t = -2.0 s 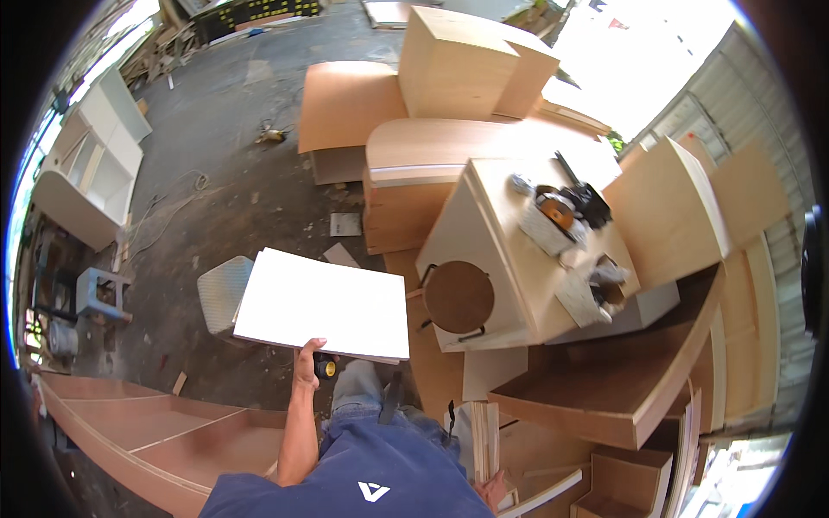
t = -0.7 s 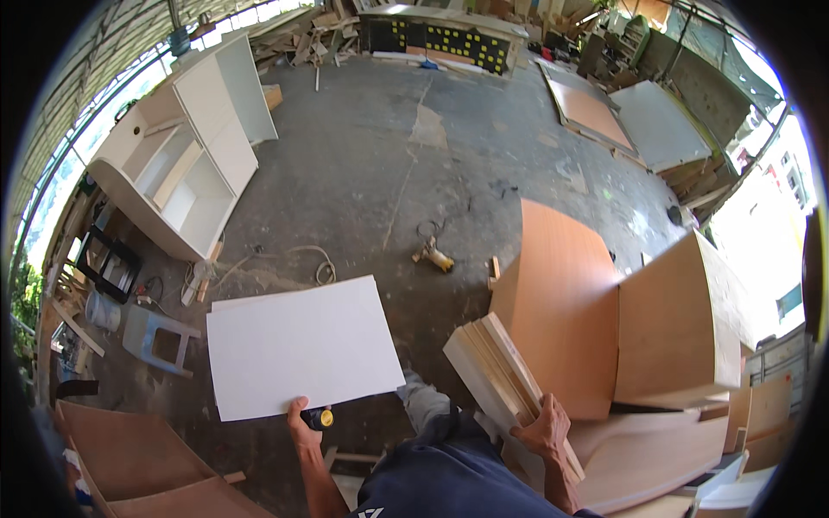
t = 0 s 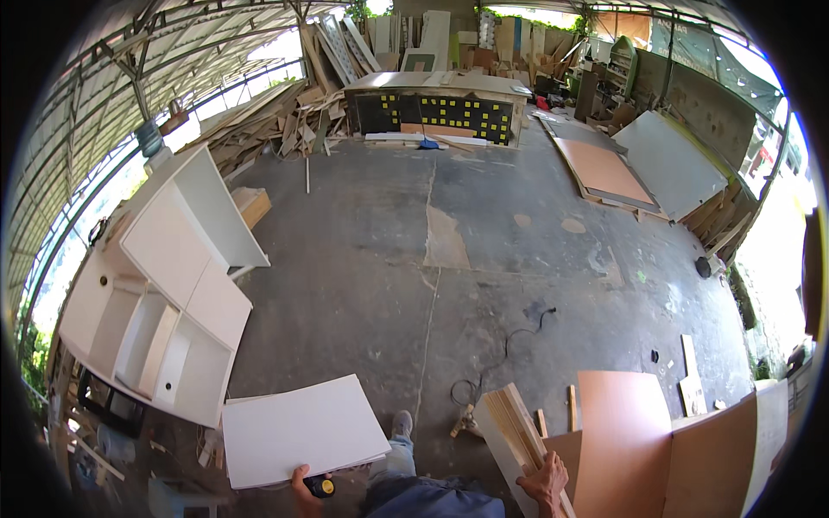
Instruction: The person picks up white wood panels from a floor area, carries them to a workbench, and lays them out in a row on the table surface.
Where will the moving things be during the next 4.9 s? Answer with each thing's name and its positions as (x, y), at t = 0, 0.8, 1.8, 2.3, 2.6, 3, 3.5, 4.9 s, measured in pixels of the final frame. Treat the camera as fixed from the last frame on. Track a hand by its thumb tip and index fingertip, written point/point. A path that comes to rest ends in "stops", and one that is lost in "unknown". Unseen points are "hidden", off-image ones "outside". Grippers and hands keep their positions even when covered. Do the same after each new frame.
wide white panel: (304, 433) (415, 190) (509, 120) (527, 112) (531, 98) (532, 89) (527, 85) (509, 85)
narrow white panel: (503, 448) (518, 286) (555, 204) (577, 167) (583, 158) (585, 146) (577, 121) (528, 83)
narrow white panel: (516, 440) (532, 285) (564, 203) (584, 165) (590, 157) (591, 147) (582, 121) (528, 80)
narrow white panel: (523, 436) (538, 285) (569, 204) (588, 165) (593, 157) (593, 147) (584, 121) (528, 79)
narrow white panel: (531, 434) (544, 286) (573, 204) (591, 165) (596, 157) (595, 147) (586, 120) (528, 78)
black and yellow tape measure: (321, 486) (410, 220) (504, 131) (526, 120) (533, 104) (536, 97) (535, 92) (513, 88)
left hand: (302, 469)/(310, 466) (406, 206)/(409, 209) (504, 126)/(505, 129) (523, 115)/(526, 119) (530, 101)/(532, 103) (531, 92)/(532, 94) (530, 88)/(531, 89) (511, 85)/(510, 87)
right hand: (519, 477)/(542, 458) (522, 312)/(545, 311) (553, 206)/(565, 215) (579, 169)/(593, 173) (584, 160)/(596, 162) (585, 148)/(594, 151) (584, 124)/(590, 123) (537, 82)/(535, 79)

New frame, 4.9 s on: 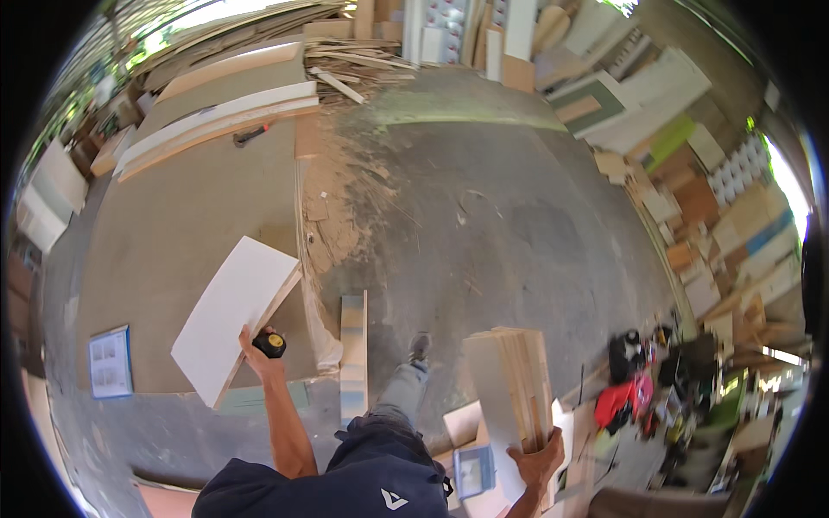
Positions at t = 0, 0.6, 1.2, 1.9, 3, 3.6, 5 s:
wide white panel: (233, 317) (245, 279) (283, 113) (286, 55) (260, 66) (267, 62) (266, 59)
wide white panel: hidden hidden hidden hidden hidden (247, 54) (265, 83)
narrow white panel: (492, 401) (451, 213) (423, 108) (396, 72) (338, 37) (300, 31) (275, 39)
narrow white panel: (518, 392) (466, 178) (423, 77) (395, 50) (330, 21) (295, 7) (277, 13)
narrow white panel: (530, 391) (472, 176) (428, 78) (400, 50) (334, 21) (297, 11) (276, 18)
narrow white panel: (540, 390) (478, 168) (431, 72) (402, 47) (336, 18) (297, 8) (277, 15)
black and yellow tape measure: (269, 343) (292, 282) (323, 119) (297, 51) (254, 64) (264, 63) (287, 90)
left hand: (243, 326)/(253, 324) (258, 304)/(264, 301) (285, 161)/(288, 162) (281, 71)/(285, 75) (248, 81)/(249, 86) (260, 79)/(258, 85) (279, 108)/(279, 113)
right hand: (510, 449)/(546, 432) (494, 229)/(502, 204) (450, 115)/(455, 102) (413, 76)/(422, 69) (354, 36)/(357, 30) (307, 28)/(308, 24) (284, 39)/(279, 33)

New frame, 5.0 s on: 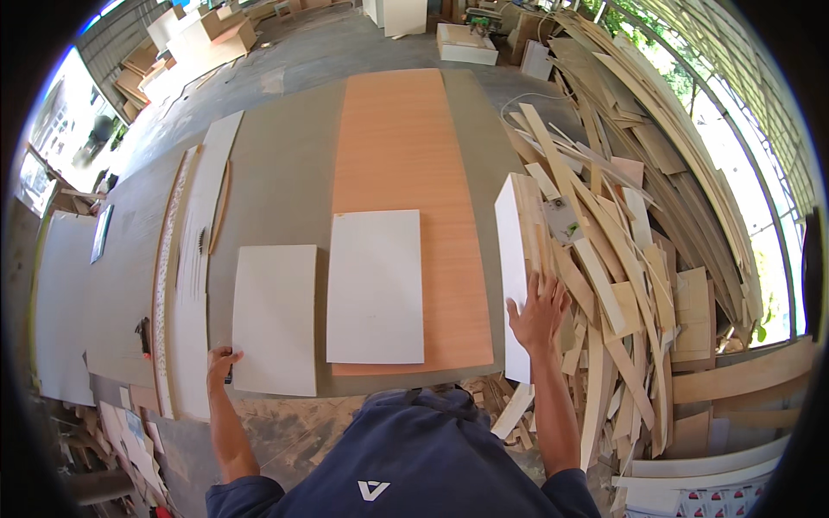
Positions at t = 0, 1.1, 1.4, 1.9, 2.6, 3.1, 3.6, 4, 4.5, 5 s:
narrow white panel: (513, 272) (509, 269) (509, 269) (513, 265) (466, 276) (452, 280) (450, 277) (451, 274) (462, 269) (470, 271)
narrow white panel: (528, 259) (522, 275) stops
narrow white panel: (538, 256) (540, 274) stops
narrow white panel: (547, 256) (549, 274) stops
black and yellow tape measure: (227, 373) (200, 344) (239, 345) (233, 358) stops
left hand: (243, 354)/(238, 355) (198, 331)/(197, 332) (239, 337)/(238, 341) (355, 323)/(348, 302) (374, 338)/(337, 314) (376, 353)/(332, 330) (378, 357)/(331, 327) (379, 329)/(331, 298) (397, 327)/(347, 296) (400, 328)/(352, 296)
right hand: (521, 298)/(544, 272) (524, 294)/(528, 279) (523, 295)/(530, 275) (525, 292)/(531, 276) (491, 281)/(499, 272) (469, 294)/(487, 282) (450, 298)/(487, 278) (451, 303)/(493, 292) (471, 305)/(508, 299) (481, 305)/(517, 298)

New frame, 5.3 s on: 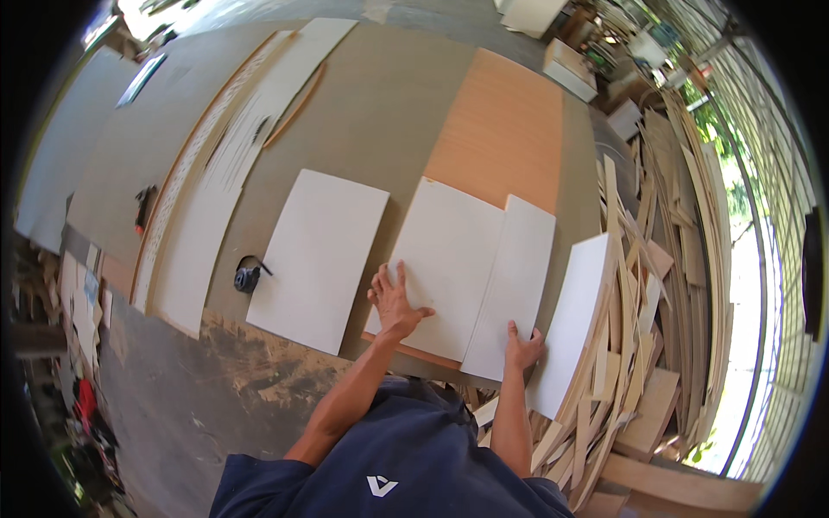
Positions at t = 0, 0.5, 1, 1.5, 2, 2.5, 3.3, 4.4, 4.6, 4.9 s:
left hand: (430, 314)/(401, 264) (420, 312)/(394, 257) (414, 311)/(387, 254) (415, 317)/(401, 266) (442, 367)/(465, 323) (445, 364)/(464, 325) (440, 344)/(446, 307) (417, 301)/(377, 270) (415, 299)/(375, 268) (410, 299)/(371, 266)
right hand: (509, 323)/(535, 331) (504, 323)/(526, 330) (501, 321)/(523, 329) (477, 367)/(514, 343) (476, 374)/(505, 347) stops

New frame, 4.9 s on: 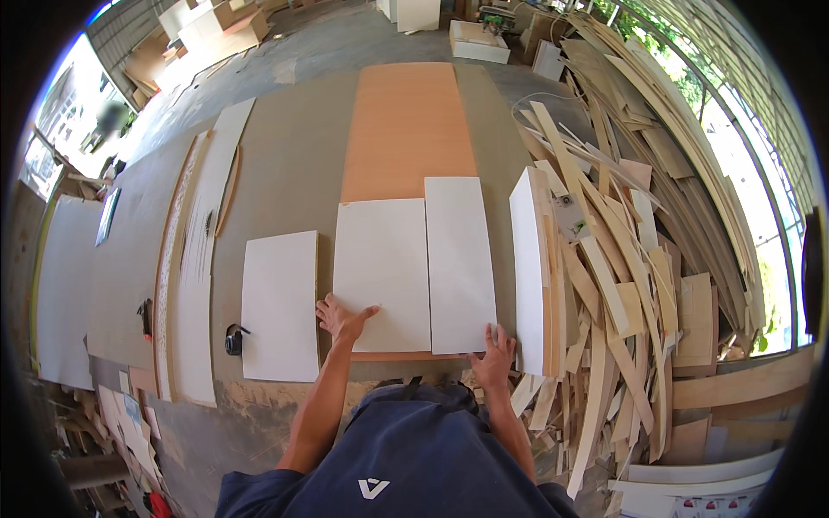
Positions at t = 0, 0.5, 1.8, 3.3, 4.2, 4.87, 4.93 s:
wide white panel: (382, 276) (382, 278) (382, 281) (274, 293) stops
narrow white panel: (545, 269) (545, 269) (545, 269) (545, 269) (551, 269) (556, 263) (565, 267)
narrow white panel: (554, 269) (554, 269) (554, 269) (554, 269) (562, 269) (564, 260) (574, 256)
left hand: (376, 312)/(332, 297) (375, 317)/(331, 299) (381, 326)/(326, 306) (244, 325)/(240, 333) (361, 315)/(346, 299) (394, 335)/(382, 320) (399, 329)/(390, 317)
right hand: (469, 355)/(489, 326) (467, 356)/(489, 329) (465, 356)/(498, 321) (463, 356)/(494, 316) (550, 322)/(585, 310) (545, 322)/(565, 304) (553, 324)/(572, 305)

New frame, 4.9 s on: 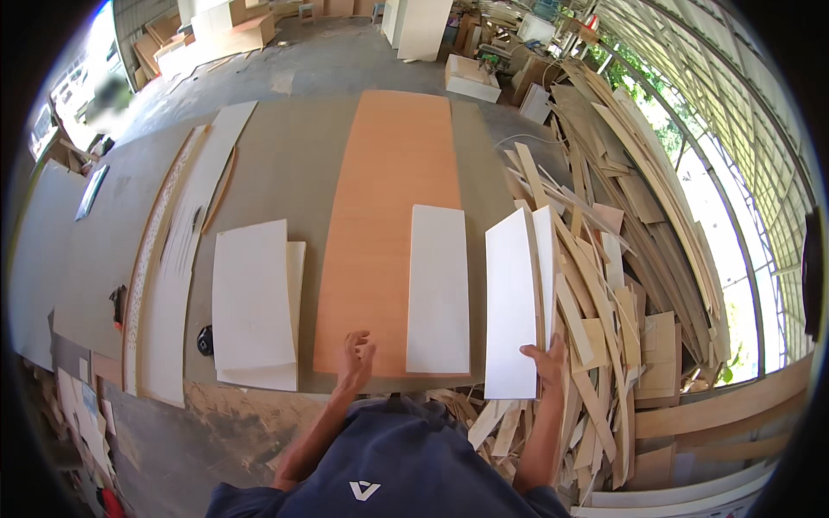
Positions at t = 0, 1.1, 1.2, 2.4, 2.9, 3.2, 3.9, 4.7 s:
narrow white panel: (512, 304) (364, 273) (353, 276) (382, 275) stops
narrow white panel: (538, 298) (432, 285) (443, 292) (479, 297) (417, 265) (368, 207) (366, 156) (374, 159)
narrow white panel: (547, 287) (476, 259) (501, 261) (537, 267) (481, 252) (457, 226) (441, 167) (434, 163)
left hand: (376, 346)/(367, 335) (358, 308)/(329, 299) (349, 310)/(318, 299) (442, 339)/(428, 335) (399, 310)/(386, 312) (345, 235)/(340, 241) (348, 174)/(343, 173) (350, 185)/(347, 168)
right hand: (525, 349)/(542, 333) (435, 330)/(444, 323) (458, 334)/(466, 326) (500, 340)/(504, 335) (469, 303)/(465, 310) (471, 250)/(473, 254) (449, 181)/(460, 176) (451, 232)/(468, 222)

